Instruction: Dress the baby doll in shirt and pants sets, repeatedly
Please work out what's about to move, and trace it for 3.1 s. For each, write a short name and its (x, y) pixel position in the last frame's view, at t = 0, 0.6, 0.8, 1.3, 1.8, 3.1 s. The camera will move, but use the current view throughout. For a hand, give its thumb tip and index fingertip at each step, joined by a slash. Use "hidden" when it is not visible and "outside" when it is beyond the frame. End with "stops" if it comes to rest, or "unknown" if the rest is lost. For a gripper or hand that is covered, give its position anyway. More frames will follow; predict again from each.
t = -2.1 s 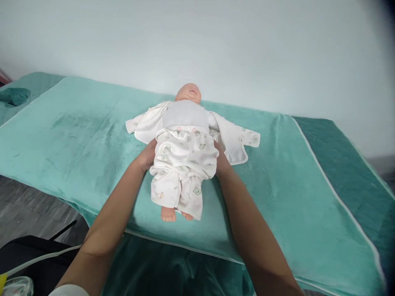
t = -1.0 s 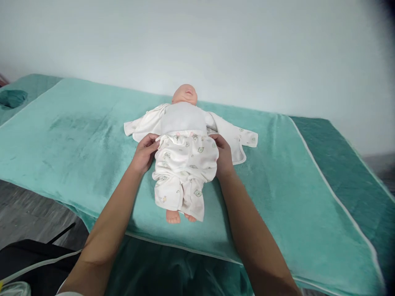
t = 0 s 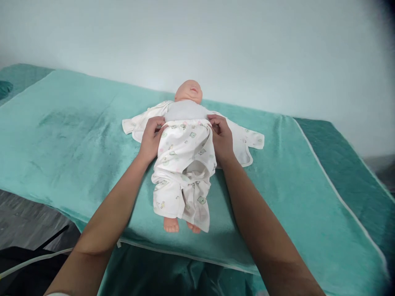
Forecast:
white printed baby pants: (185, 168) (185, 163) (185, 165) (186, 160) (184, 160) (186, 157)
left hand: (169, 126)/(167, 129) (172, 112)/(170, 114) (174, 111)/(172, 115) (169, 104)/(166, 107) (167, 116)/(171, 110) (171, 134)/(175, 129)
right hand: (207, 124)/(209, 127) (205, 114)/(206, 120) (200, 114)/(204, 121) (200, 104)/(206, 109) (205, 122)/(200, 115) (201, 138)/(201, 136)

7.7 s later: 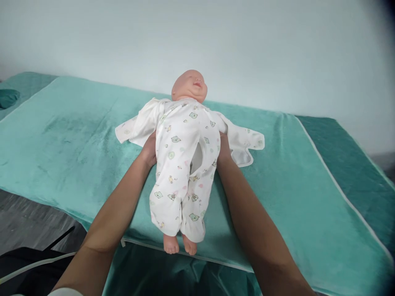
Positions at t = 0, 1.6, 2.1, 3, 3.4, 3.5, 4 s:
white printed baby pants: (185, 164) (190, 158) (189, 159) (189, 157) (185, 162) stops
left hand: (169, 132)/(173, 129) (167, 123)/(177, 123) (170, 127)/(175, 125) (167, 131)/(169, 124) (158, 193)/(158, 180) (162, 210)/(162, 196) (166, 216)/(167, 214)

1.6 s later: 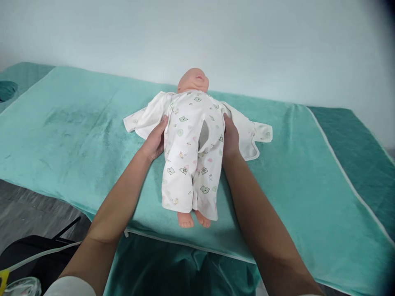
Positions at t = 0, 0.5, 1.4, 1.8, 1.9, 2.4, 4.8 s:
left hand: (169, 114)/(179, 114) (172, 118)/(178, 117) (169, 123)/(171, 115) (160, 186)/(160, 174) (164, 203)/(165, 190) (168, 209)/(169, 207) (169, 228)/(171, 224)

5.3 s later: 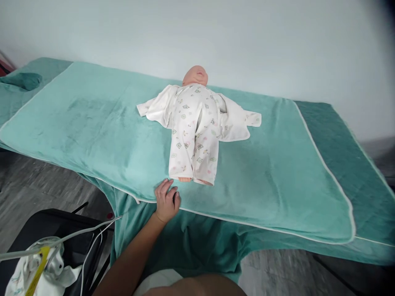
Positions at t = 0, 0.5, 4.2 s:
left hand: (175, 192)/(177, 188) (163, 179)/(166, 174) (180, 127)/(180, 115)

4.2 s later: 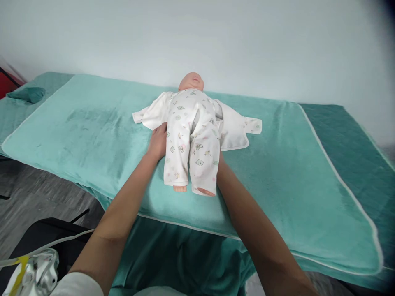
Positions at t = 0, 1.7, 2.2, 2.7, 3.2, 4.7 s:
white printed baby pants: (193, 142) (188, 170) stops
white printed baby shirt: (197, 119) (195, 123) (194, 124) (196, 126) (193, 125) (187, 123)
left hand: (174, 136)/(175, 125) (165, 140)/(162, 144) (159, 142)/(161, 143) (146, 135)/(148, 129) (147, 133)/(142, 125) (178, 132)/(184, 130)

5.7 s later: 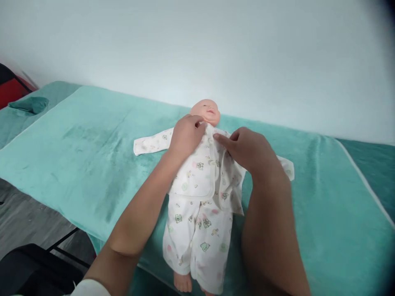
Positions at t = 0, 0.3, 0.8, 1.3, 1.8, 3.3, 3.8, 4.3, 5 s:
left hand: (204, 124)/(208, 129) (207, 127)/(208, 130) (204, 123)/(206, 127) (205, 122)/(208, 124) (204, 124)/(206, 125) (205, 145)/(206, 146) (206, 145)/(208, 149) (207, 147)/(205, 150) (205, 145)/(199, 153)
right hand: (211, 134)/(230, 143) (216, 136)/(230, 150) (217, 121)/(215, 129) (213, 124)/(209, 127) (209, 129)/(208, 126) (213, 147)/(213, 149) (207, 150)/(210, 147) (205, 155)/(209, 144) (205, 159)/(209, 145)

